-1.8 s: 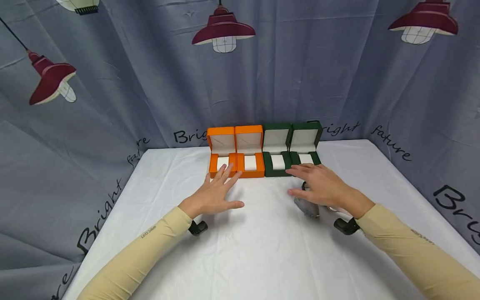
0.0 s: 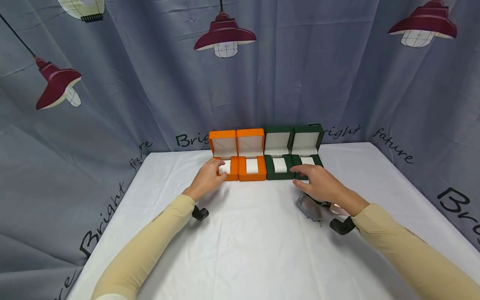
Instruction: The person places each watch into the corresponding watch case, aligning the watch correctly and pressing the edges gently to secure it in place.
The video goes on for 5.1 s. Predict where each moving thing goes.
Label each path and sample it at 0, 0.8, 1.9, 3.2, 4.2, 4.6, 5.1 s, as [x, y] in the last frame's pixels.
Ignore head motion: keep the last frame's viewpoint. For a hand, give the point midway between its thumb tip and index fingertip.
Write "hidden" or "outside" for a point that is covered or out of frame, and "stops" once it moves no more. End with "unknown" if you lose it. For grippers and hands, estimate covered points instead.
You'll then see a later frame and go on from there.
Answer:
right hand: [298, 176] [265, 173] [242, 172] stops

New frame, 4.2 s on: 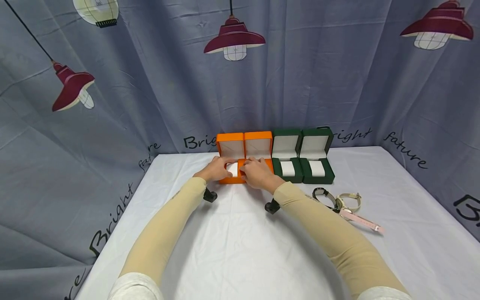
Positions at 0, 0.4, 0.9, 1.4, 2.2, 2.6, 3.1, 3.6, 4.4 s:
white watch cushion: [233, 169] [232, 168] [232, 167] [231, 168] [231, 166] [231, 165] [232, 167] [235, 169] [245, 172]
right hand: [247, 175] [246, 175] [246, 176] [246, 176] [246, 175] [246, 175] [250, 175] [263, 176] [293, 179]

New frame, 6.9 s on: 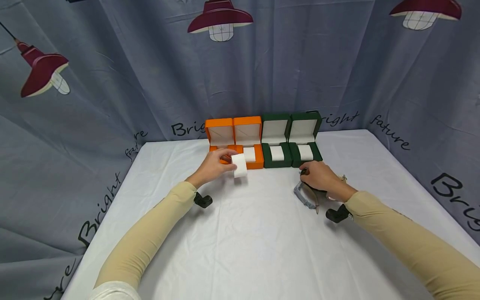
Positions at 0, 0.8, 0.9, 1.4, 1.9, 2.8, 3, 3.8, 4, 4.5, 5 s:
white watch cushion: [239, 165] [244, 168] [245, 168] [251, 168] [257, 168] [265, 168] [266, 169] stops
black wristwatch: [310, 182] [309, 179] [308, 178] [305, 173] [298, 169] [284, 164] [282, 163] [279, 162] [279, 162] [275, 164] [273, 163]
left hand: [244, 160] [248, 162] [250, 162] [256, 163] [261, 162] [269, 162] stops
right hand: [307, 172] [307, 167] [307, 166] [304, 162] [300, 159] [290, 156] [289, 156] [286, 156] [286, 157] [283, 158] [282, 161]

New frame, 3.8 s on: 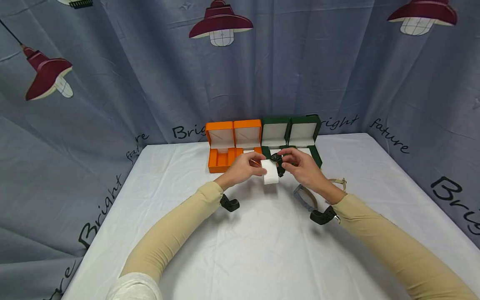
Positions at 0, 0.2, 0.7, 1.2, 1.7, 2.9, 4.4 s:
white watch cushion: [270, 172] [270, 171] [269, 174] [268, 173] [267, 168] [266, 167] [262, 166]
black wristwatch: [277, 164] [277, 164] [274, 165] [272, 165] [270, 160] [269, 158] [265, 156]
right hand: [286, 159] [285, 159] [283, 161] [281, 163] [276, 167] stops

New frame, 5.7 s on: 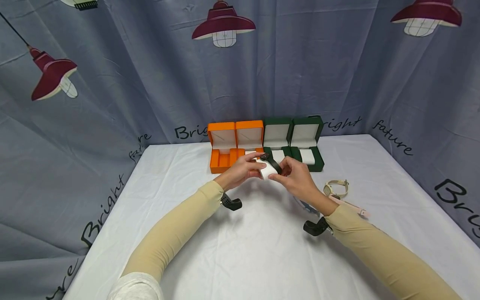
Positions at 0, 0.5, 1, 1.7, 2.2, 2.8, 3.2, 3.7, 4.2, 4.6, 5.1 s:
left hand: [272, 159] [271, 160] [269, 156] [270, 156] [268, 155] [273, 159] [271, 163] [271, 161] [270, 164] [271, 164] [274, 171]

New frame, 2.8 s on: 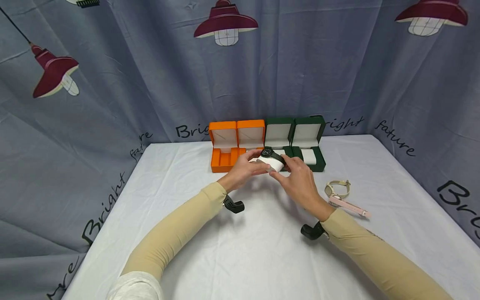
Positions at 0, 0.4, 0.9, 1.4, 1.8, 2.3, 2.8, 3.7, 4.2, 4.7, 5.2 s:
white watch cushion: [271, 163] [271, 165] [271, 164] [270, 165] [269, 165] [270, 172] stops
black wristwatch: [272, 155] [272, 157] [271, 158] [269, 159] [268, 160] [270, 168] [272, 167] [273, 169] [273, 168] [276, 170] [277, 170]
left hand: [274, 159] [272, 163] [273, 161] [271, 163] [272, 164] [275, 171] [275, 166] stops
right hand: [282, 165] [281, 168] [281, 165] [281, 166] [281, 167] [277, 171] stops

